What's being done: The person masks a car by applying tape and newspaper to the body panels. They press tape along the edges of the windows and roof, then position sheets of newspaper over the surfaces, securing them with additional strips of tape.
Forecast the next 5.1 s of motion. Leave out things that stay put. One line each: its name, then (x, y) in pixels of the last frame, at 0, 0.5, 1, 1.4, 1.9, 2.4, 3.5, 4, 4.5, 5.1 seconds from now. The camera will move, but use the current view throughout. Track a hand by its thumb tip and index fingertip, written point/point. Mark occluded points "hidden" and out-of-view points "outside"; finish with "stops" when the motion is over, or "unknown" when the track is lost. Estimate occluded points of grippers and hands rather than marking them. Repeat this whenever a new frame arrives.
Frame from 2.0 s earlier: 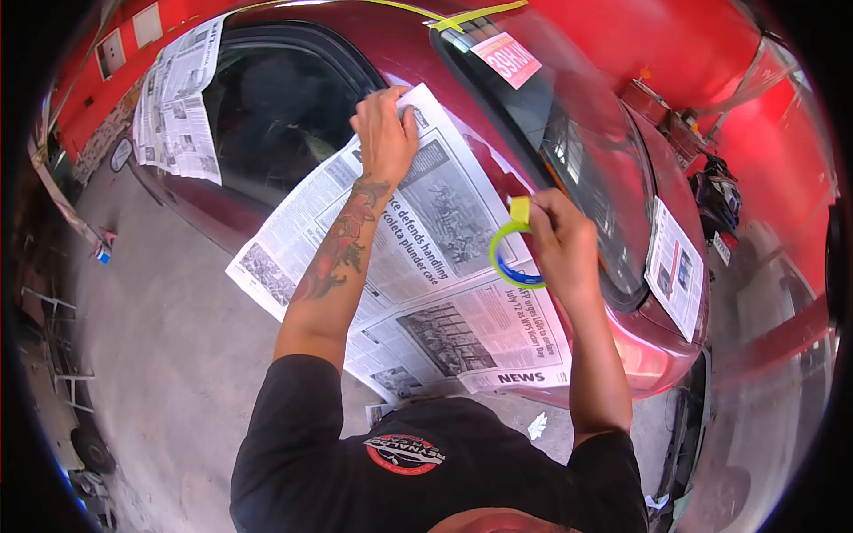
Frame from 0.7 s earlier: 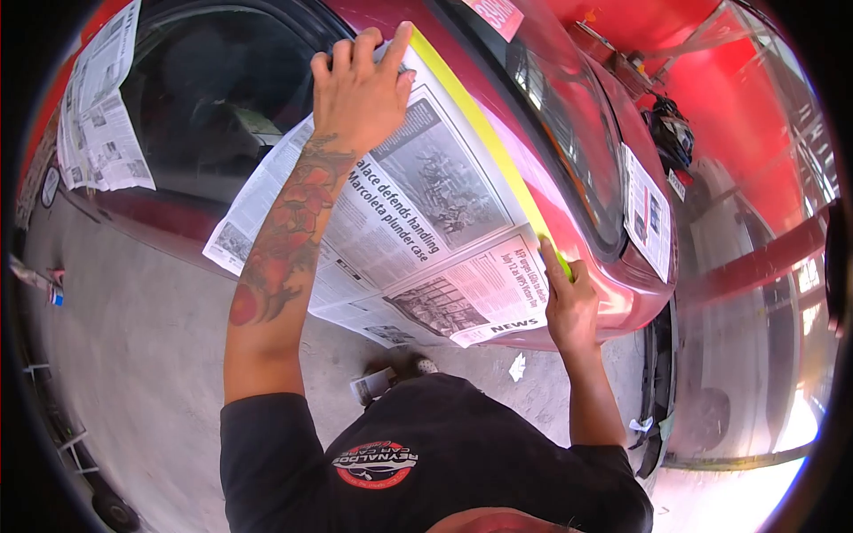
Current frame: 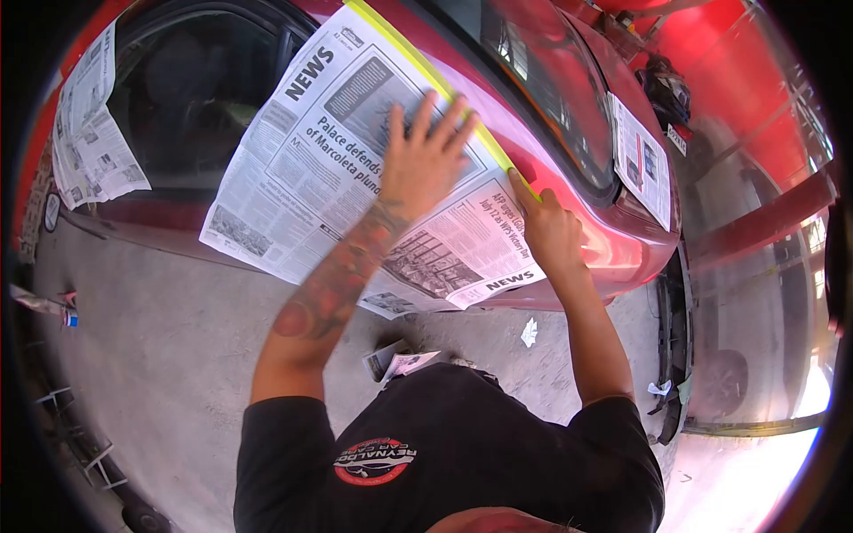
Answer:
newspaper sheet with NEWS headings: (357, 200) (422, 237) (397, 236) (415, 235) (419, 239) (426, 245) (499, 286) (568, 337) (408, 371) (182, 247)
yellow-green masking tape roll: (540, 213) (581, 306) (583, 306) (580, 303) (599, 308) (578, 290) (599, 282) (684, 288) (763, 239) outside
left hand: (465, 158)/(476, 116) (517, 216)/(523, 184) (509, 285)/(516, 283) (543, 289)/(545, 283) (549, 283)/(546, 280) (559, 295)/(560, 289) (559, 202)/(543, 196) (544, 304)/(544, 301) (306, 338)/(318, 310) (135, 258)/(144, 228)
right hand: (529, 206)/(514, 173) (577, 306)/(578, 301) (582, 304)/(580, 302) (581, 300)/(576, 299) (602, 312)/(598, 309) (576, 295)/(575, 298) (599, 285)/(588, 291) (659, 317)/(650, 284) (625, 288)/(639, 257) outside

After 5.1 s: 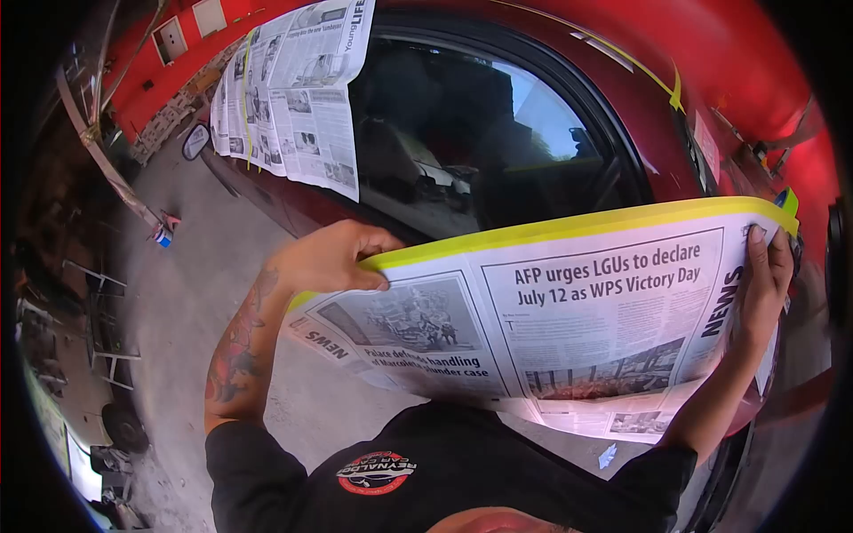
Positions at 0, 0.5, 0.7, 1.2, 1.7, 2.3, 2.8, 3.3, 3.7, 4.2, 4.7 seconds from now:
newspaper sheet with NEWS headings: (500, 326) (504, 128) (513, 116) (501, 106) (519, 114) (519, 108) (523, 116) (509, 100) (517, 103) (524, 93) (522, 103)
yellow-green masking tape roll: (788, 211) (757, 135) (754, 137) (749, 141) (757, 165) (754, 164) (754, 167) (778, 164) (742, 163) stops
left hand: (383, 290)/(398, 260) (305, 46)/(309, 44) outside outside outside/(375, 1) (379, 1)/(375, 3) (382, 6)/(375, 6) (394, 5)/(393, 8) outside/(403, 2) (423, 2)/outside (522, 40)/(546, 25)
right hand: (758, 231)/(752, 209) (746, 155)/(742, 146) (739, 157)/(734, 155) (731, 139)/(725, 149) (738, 166)/(734, 173) (738, 169)/(735, 174) (739, 171)/(735, 176) (768, 156)/(760, 161) (734, 161)/(730, 175) stops

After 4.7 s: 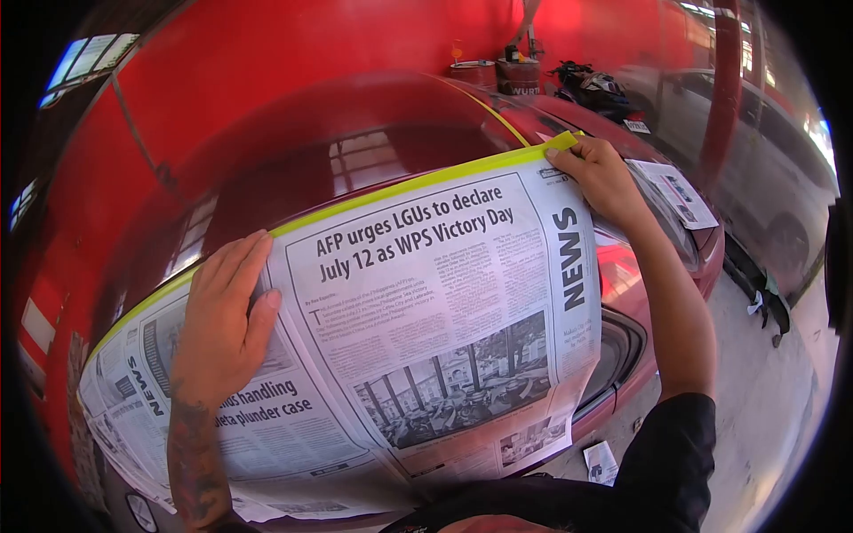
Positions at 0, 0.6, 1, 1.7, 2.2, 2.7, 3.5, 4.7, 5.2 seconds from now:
newspaper sheet with NEWS headings: (333, 373) (351, 361) (352, 350) (358, 347) (363, 351) (347, 390) (378, 376) (344, 455) (344, 455)
yellow-green masking tape roll: (564, 141) (556, 147) (550, 150) hidden hidden (612, 168) (472, 462) outside outside
left hand: (261, 297)/(263, 241) (395, 253)/(391, 198) (496, 226)/(490, 177) (515, 204)/(505, 176) (552, 194)/(540, 165) (512, 195)/(490, 186) (121, 346)/(116, 327) outside (100, 362)/(103, 360)
right hand: (552, 158)/(558, 171) (547, 164)/(554, 170) (545, 169)/(550, 168) (555, 164)/(549, 172) (545, 169)/(542, 176) (596, 176)/(600, 173) (469, 492)/(462, 479) outside outside

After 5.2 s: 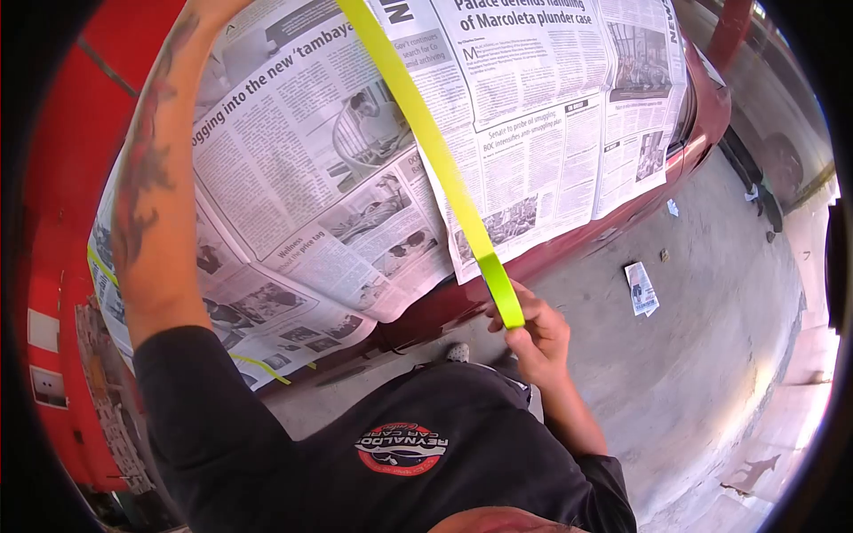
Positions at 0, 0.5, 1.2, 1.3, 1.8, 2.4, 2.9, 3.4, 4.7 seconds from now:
newspaper sheet with NEWS headings: (560, 113) (560, 113) (560, 113) (560, 113) (559, 112) (560, 119) (561, 217) stops
yellow-green masking tape roll: (504, 293) (523, 297) (566, 305) (566, 304) (542, 287) (467, 281) (453, 259) (452, 258) hidden

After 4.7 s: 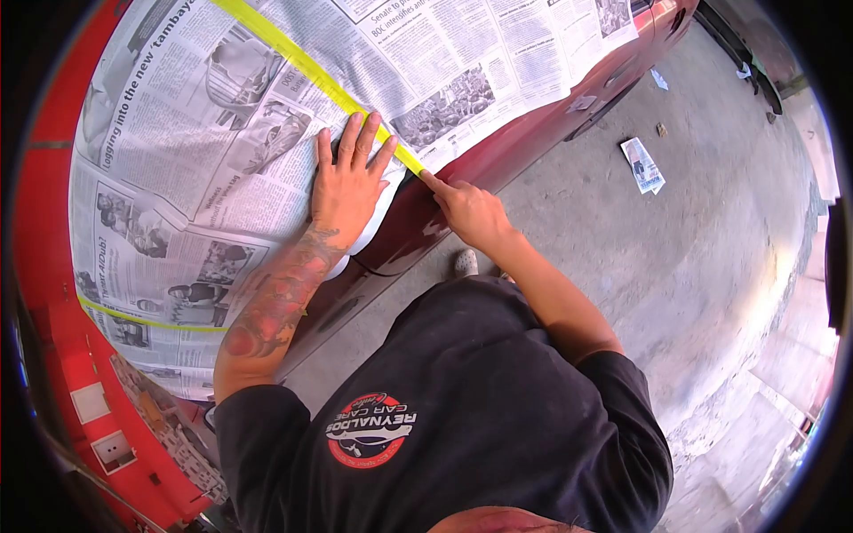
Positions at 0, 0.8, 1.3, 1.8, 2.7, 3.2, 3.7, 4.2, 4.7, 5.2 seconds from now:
yellow-green masking tape roll: hidden (459, 209) (449, 205) (453, 212) (459, 225) (530, 230) (590, 237) (637, 243) (695, 235) (705, 218)
left hand: (384, 186)/(397, 142) (369, 226)/(387, 214) (400, 208)/(409, 187) (414, 204)/(422, 192) (418, 206)/(423, 173) (424, 211)/(435, 182) (434, 241)/(447, 208) (580, 245)/(584, 222) (660, 216)/(658, 211) (666, 187)/(666, 185)
right hand: (443, 212)/(428, 173) (453, 213)/(457, 181) (453, 211)/(438, 179) (454, 214)/(433, 182) (447, 198)/(452, 191) (443, 200)/(445, 194) (494, 224)/(495, 214) (632, 249)/(651, 227) (693, 241)/(697, 240) (694, 203)/(694, 204)

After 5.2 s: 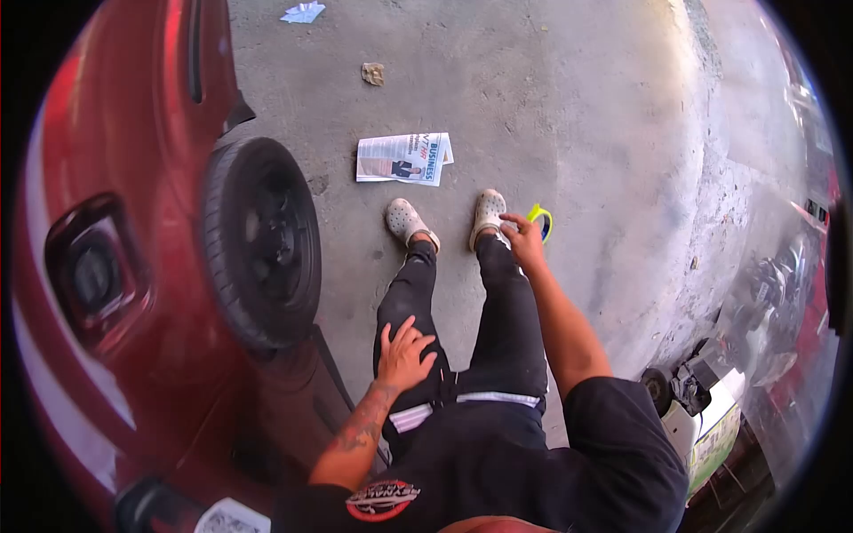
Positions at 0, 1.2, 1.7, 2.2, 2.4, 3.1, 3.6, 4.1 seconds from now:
yellow-green masking tape roll: (537, 224) (479, 251) (507, 398) outside hidden hidden hidden hidden
folded business-section newspaper: (403, 159) (413, 235) (441, 183) (220, 142) (185, 153) (67, 352) (164, 414) (206, 364)
left hand: (432, 357)/(430, 340) (431, 293)/(417, 270) (443, 402)/(444, 353) outside/(232, 506) unknown
right hand: (501, 226)/(504, 216) (476, 308)/(477, 300) (495, 430)/(492, 420) (230, 529)/(135, 514) unknown

